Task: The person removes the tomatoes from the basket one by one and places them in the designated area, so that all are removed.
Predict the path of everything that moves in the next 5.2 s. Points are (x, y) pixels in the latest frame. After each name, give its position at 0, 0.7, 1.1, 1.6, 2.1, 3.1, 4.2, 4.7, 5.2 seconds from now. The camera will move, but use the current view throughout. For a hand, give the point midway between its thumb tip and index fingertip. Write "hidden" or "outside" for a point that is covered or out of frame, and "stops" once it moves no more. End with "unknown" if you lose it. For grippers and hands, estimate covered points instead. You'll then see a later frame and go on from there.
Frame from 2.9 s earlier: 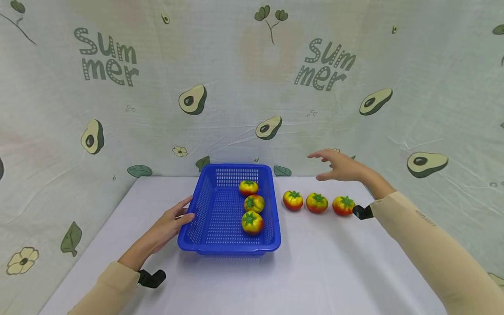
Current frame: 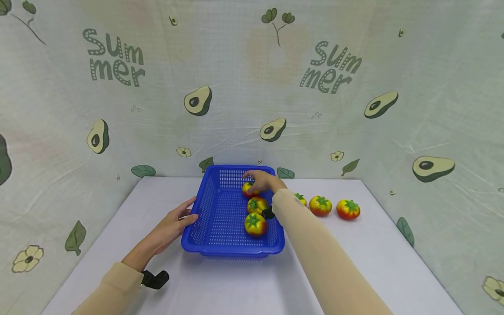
yellow-red tomato: (251, 190) (250, 190) (249, 191) (250, 180) (267, 169) (303, 188) (303, 216) (303, 222) (302, 224)
right hand: (246, 186) (246, 189) (246, 191) (246, 180) (264, 168) (299, 189) (300, 217) (299, 225) (299, 226)

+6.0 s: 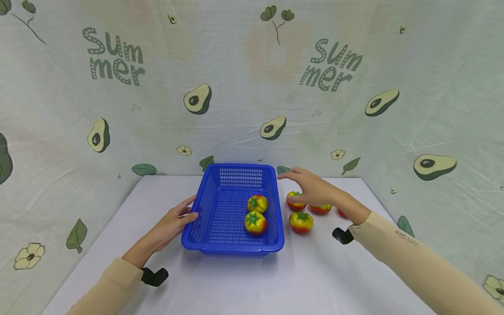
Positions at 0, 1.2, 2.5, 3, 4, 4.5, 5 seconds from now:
yellow-red tomato: (257, 205) (257, 205) (256, 204) (253, 201) (292, 188) (309, 191) (322, 199)
right hand: (284, 191) (253, 200) (252, 210) (249, 205) (289, 190) (307, 193) (320, 200)

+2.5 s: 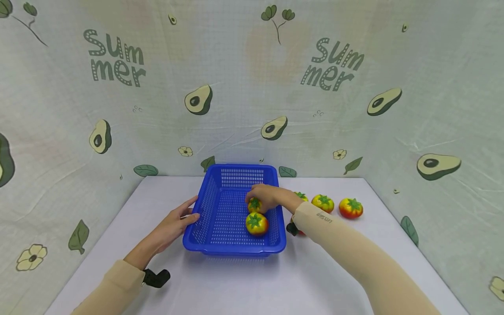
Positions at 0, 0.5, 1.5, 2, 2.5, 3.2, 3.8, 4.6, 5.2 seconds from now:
yellow-red tomato: (257, 205) (255, 202) (294, 188) (311, 191) (324, 199) (332, 214) (332, 221) stops
right hand: (254, 210) (251, 205) (290, 191) (308, 193) (322, 200) (331, 216) (330, 223) stops

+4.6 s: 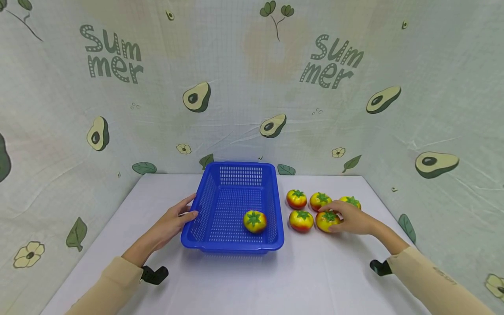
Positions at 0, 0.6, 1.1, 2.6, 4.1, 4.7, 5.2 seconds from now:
right hand: (327, 223) (327, 222) (329, 213) (261, 200) (248, 223) (249, 228) (248, 223)

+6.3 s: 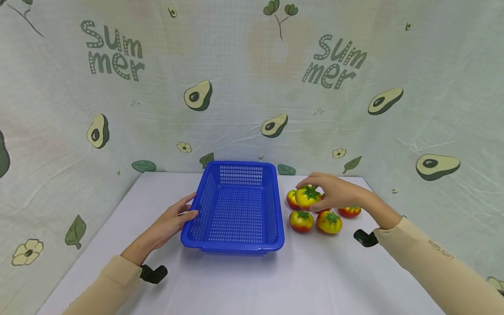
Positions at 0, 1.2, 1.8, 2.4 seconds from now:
yellow-red tomato: (309, 198) (359, 218) (359, 226) (359, 229)
right hand: (306, 201) (356, 221) (358, 229) (357, 231)

